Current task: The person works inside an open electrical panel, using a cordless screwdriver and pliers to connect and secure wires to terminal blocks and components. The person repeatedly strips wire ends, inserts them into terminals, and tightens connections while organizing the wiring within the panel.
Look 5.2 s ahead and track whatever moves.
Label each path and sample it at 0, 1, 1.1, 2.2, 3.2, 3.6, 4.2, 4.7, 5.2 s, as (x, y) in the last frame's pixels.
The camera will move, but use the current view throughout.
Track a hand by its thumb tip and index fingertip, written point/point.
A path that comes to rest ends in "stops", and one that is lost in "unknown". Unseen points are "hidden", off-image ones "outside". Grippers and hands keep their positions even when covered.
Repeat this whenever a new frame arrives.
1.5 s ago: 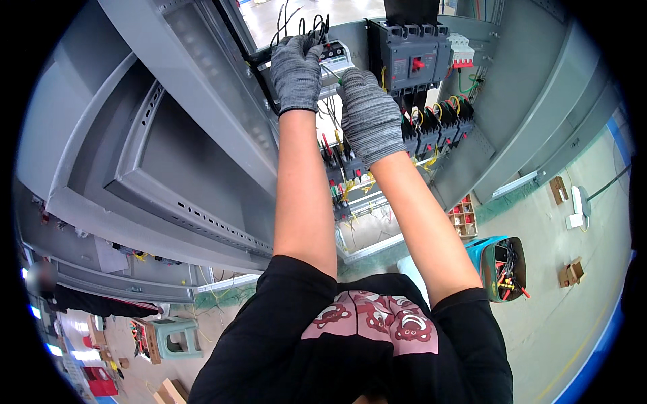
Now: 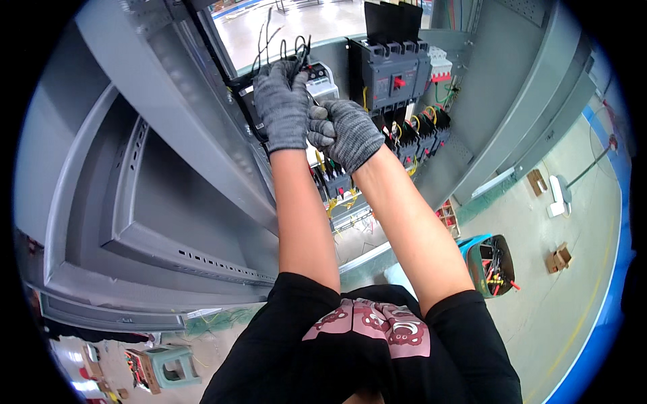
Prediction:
green-handled screwdriver: (317, 106) (342, 124) (339, 124) (336, 105) (344, 110) (340, 111) (325, 100) (331, 105) (335, 101)
left hand: (304, 73)/(288, 65) (324, 114)/(337, 113) (327, 113)/(338, 111) (329, 103)/(336, 102) (329, 99)/(337, 95) (328, 100)/(336, 97) (325, 102)/(330, 101) (329, 99)/(331, 96) (331, 96)/(336, 96)
right hand: (318, 102)/(317, 100) (342, 115)/(344, 99) (338, 137)/(340, 111) (340, 123)/(346, 107) (348, 102)/(343, 115) (340, 119)/(348, 113) (333, 122)/(340, 109) (340, 119)/(347, 105) (337, 108)/(339, 110)

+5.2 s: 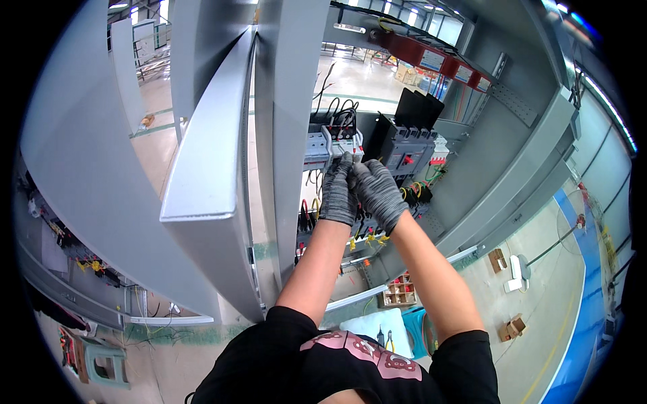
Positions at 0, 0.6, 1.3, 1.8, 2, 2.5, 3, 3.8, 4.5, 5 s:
green-handled screwdriver: (352, 161) (351, 160) (349, 157) (349, 159) (342, 157) (347, 156) (361, 202) hidden hidden hidden
left hand: (348, 156)/(351, 156) (346, 155)/(350, 153) (343, 154)/(349, 152) (344, 153)/(348, 155) (344, 152)/(348, 152) (341, 154)/(346, 152) (354, 179)/(358, 182) (353, 323)/(349, 325) (345, 324)/(344, 326) (341, 325)/(339, 328)
right hand: (355, 168)/(355, 169) (354, 165)/(352, 160) (351, 161)/(351, 159) (353, 160)/(348, 164) (351, 174)/(357, 161) (345, 162)/(341, 161) (366, 213)/(362, 207) (409, 363)/(408, 364) (442, 337)/(442, 338) (440, 309)/(443, 311)

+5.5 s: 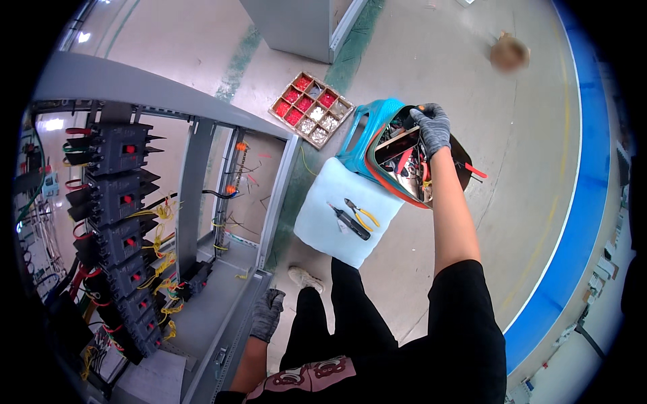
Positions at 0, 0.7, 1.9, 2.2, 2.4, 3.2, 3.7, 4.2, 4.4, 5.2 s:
orange and black screwdriver: (421, 109) (246, 371) hidden hidden hidden hidden hidden hidden hidden hidden
left hand: (281, 296)/(283, 296) (224, 389)/(230, 362) outside outside outside outside stops
right hand: (411, 110)/(418, 108) outside/(324, 381) unknown

